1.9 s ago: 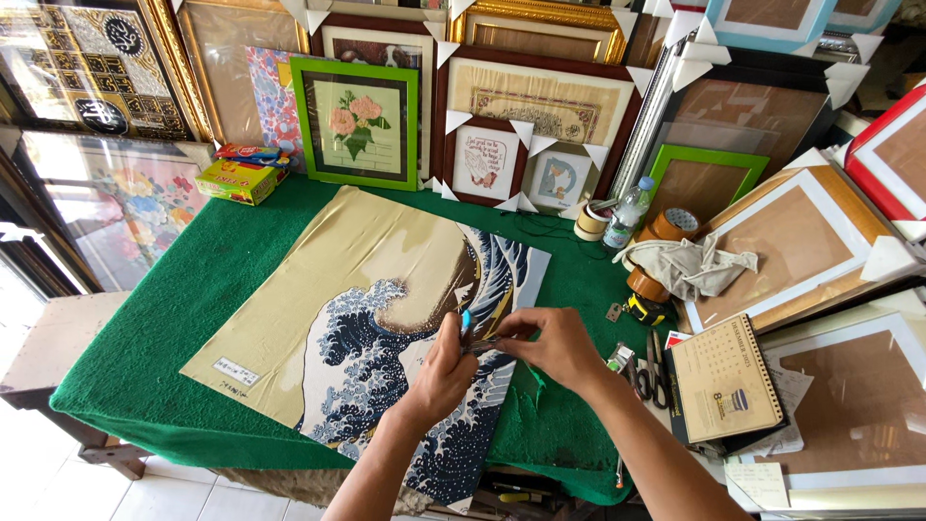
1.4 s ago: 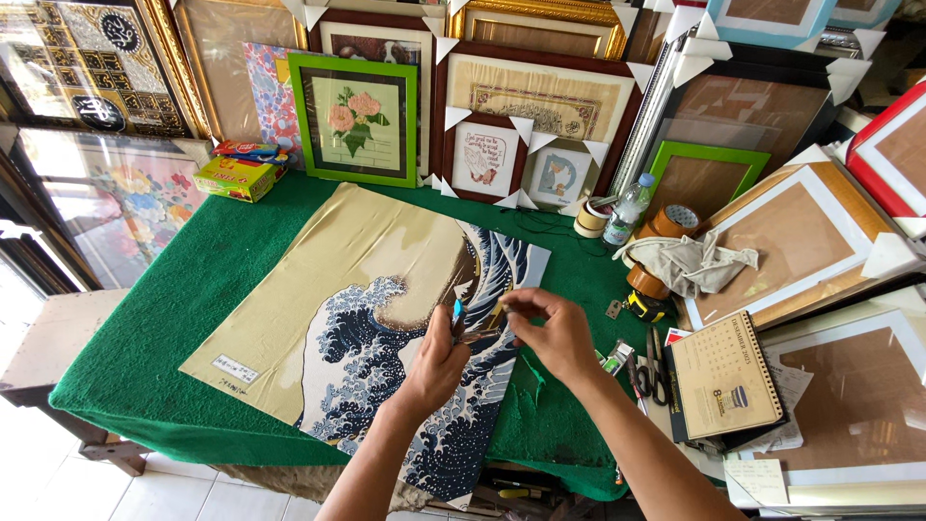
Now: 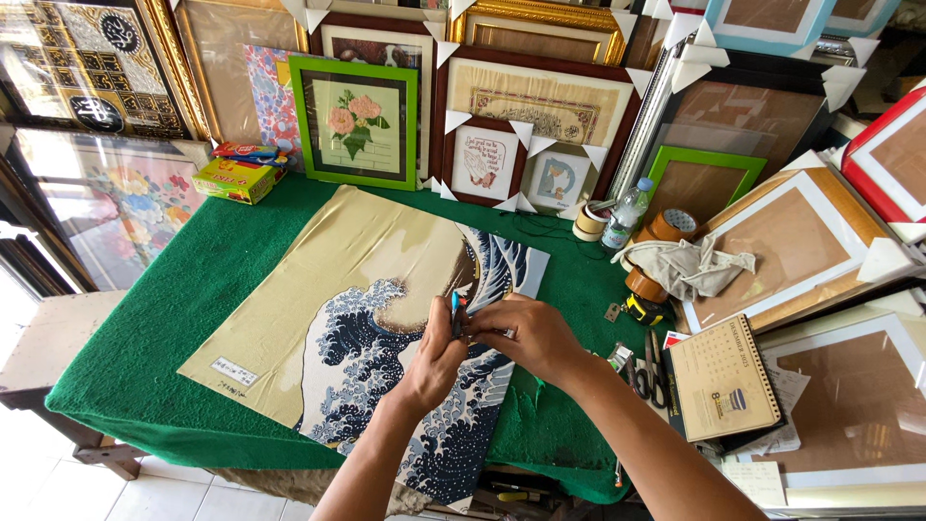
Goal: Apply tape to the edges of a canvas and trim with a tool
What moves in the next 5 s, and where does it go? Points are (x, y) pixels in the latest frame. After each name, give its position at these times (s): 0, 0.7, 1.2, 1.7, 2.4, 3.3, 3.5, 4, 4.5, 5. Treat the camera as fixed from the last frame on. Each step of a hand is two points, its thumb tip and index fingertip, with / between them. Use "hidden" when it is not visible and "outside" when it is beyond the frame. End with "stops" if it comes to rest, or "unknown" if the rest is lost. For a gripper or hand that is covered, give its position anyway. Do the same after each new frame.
wave print canvas on plywood board: (376, 327) (376, 327) (376, 327) (376, 327) (411, 344) (375, 340) (376, 334) (364, 338) (369, 341) (375, 347)
small blue and metal stapler: (457, 314) (441, 304) (381, 312) (325, 315) (289, 381) (293, 445) (303, 439) (177, 462) (243, 496) (263, 515)
left hand: (458, 349)/(464, 326) (436, 321)/(441, 311) (380, 325)/(388, 309) (317, 348)/(321, 329) (234, 338)/(231, 342) (195, 451)/(205, 397) (177, 456)/(187, 403) (161, 468)/(168, 405) (151, 453)/(177, 411) (194, 424)/(177, 429)
right hand: (471, 337)/(465, 334) (459, 304)/(455, 323) (413, 332)/(412, 331) (320, 325)/(313, 321) (274, 388)/(287, 398) (290, 448)/(305, 428) (293, 451)/(313, 428) (185, 472)/(205, 431) (266, 461)/(255, 480) (283, 475)/(282, 492)

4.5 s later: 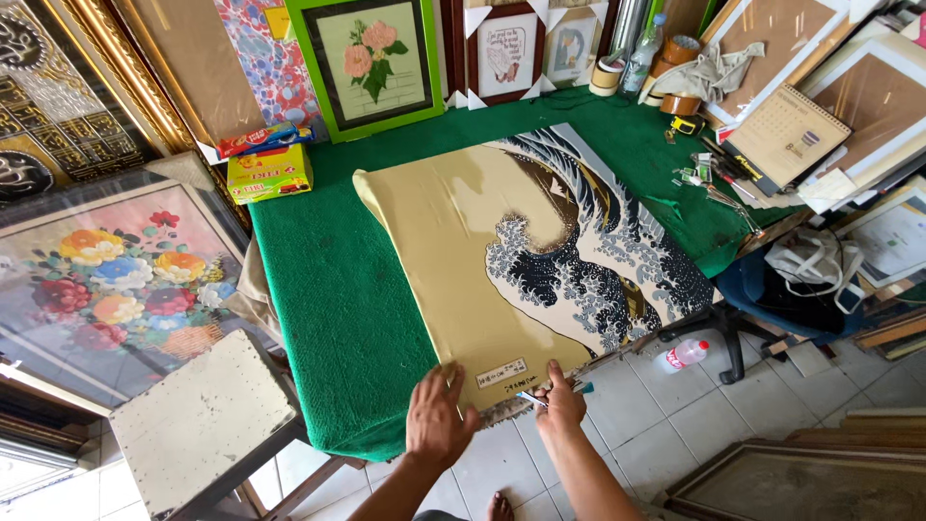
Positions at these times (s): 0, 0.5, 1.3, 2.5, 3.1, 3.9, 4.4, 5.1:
wave print canvas on plywood board: (524, 249) (523, 255) (522, 260) (523, 247) (575, 142) (708, 63) (706, 12) (711, 10)
small blue and metal stapler: (557, 394) (575, 399) (496, 416) (519, 423) (792, 303) outside outside outside
left hand: (474, 408)/(461, 369) (467, 377)/(455, 390) (468, 390)/(462, 395) (469, 383)/(485, 364) (677, 239)/(675, 244) outside outside outside
right hand: (551, 362)/(557, 378) (564, 366)/(574, 377) (501, 416)/(486, 394) (528, 381)/(525, 384) (721, 286)/(772, 265) outside outside outside

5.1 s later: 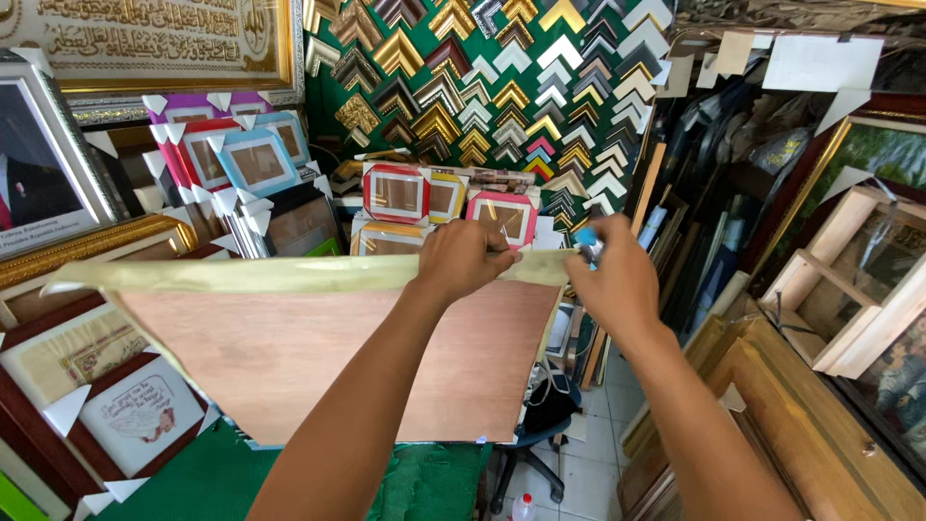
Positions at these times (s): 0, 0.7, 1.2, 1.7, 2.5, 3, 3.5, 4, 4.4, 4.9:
wave print canvas on plywood board: (344, 350) (330, 342) (327, 341) (328, 338) (334, 341) (341, 357) (308, 467) outside outside outside
small blue and metal stapler: (589, 243) (546, 253) (529, 251) (528, 249) (594, 270) (568, 263) (600, 404) outside outside outside
left hand: (512, 258)/(510, 261) (507, 247)/(506, 251) (509, 245)/(508, 247) (507, 243)/(508, 246) (509, 254)/(509, 255) (527, 274)/(506, 284) (356, 492)/(352, 517) outside outside outside
right hand: (569, 257)/(578, 235) (538, 255)/(532, 266) (523, 264)/(534, 262) (521, 266)/(535, 271) (577, 266)/(568, 269) (542, 271)/(545, 260) (562, 416)/(555, 399) outside outside outside

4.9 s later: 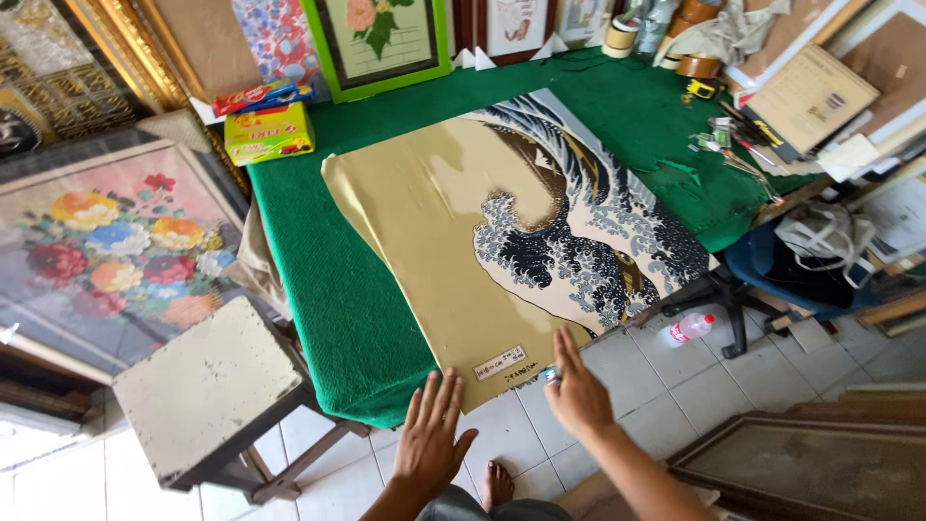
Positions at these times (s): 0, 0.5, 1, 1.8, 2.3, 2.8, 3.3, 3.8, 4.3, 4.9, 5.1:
wave print canvas on plywood board: (514, 229) (514, 229) (520, 238) (526, 237) (526, 237) (526, 237) (523, 222) (563, 66) (691, 36) outside outside
small blue and metal stapler: (550, 375) (521, 389) (486, 433) (537, 328) (498, 313) (447, 371) (465, 354) (858, 165) outside outside outside
left hand: (477, 426)/(461, 376) (448, 385)/(466, 385) (457, 384)/(458, 399) (478, 365)/(448, 329) (465, 364)/(438, 328) (423, 344)/(433, 337) (440, 317)/(464, 307) (731, 118)/(724, 116) outside outside outside
right hand: (556, 378)/(557, 327) (525, 391)/(520, 349) (494, 432)/(477, 376) (544, 346)/(541, 313) (501, 325)/(493, 296) (458, 381)/(443, 332) (478, 361)/(466, 318) (841, 200)/(817, 164) outside outside outside

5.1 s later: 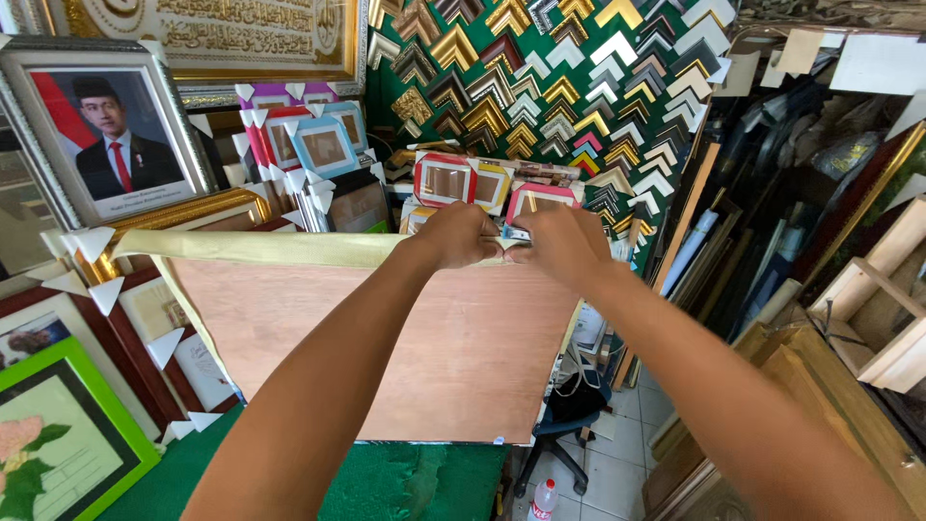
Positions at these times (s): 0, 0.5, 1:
small blue and metal stapler: (515, 233) (519, 273) (513, 258)
left hand: (496, 256)/(500, 242) (497, 245)/(504, 236) (497, 231)/(500, 231)

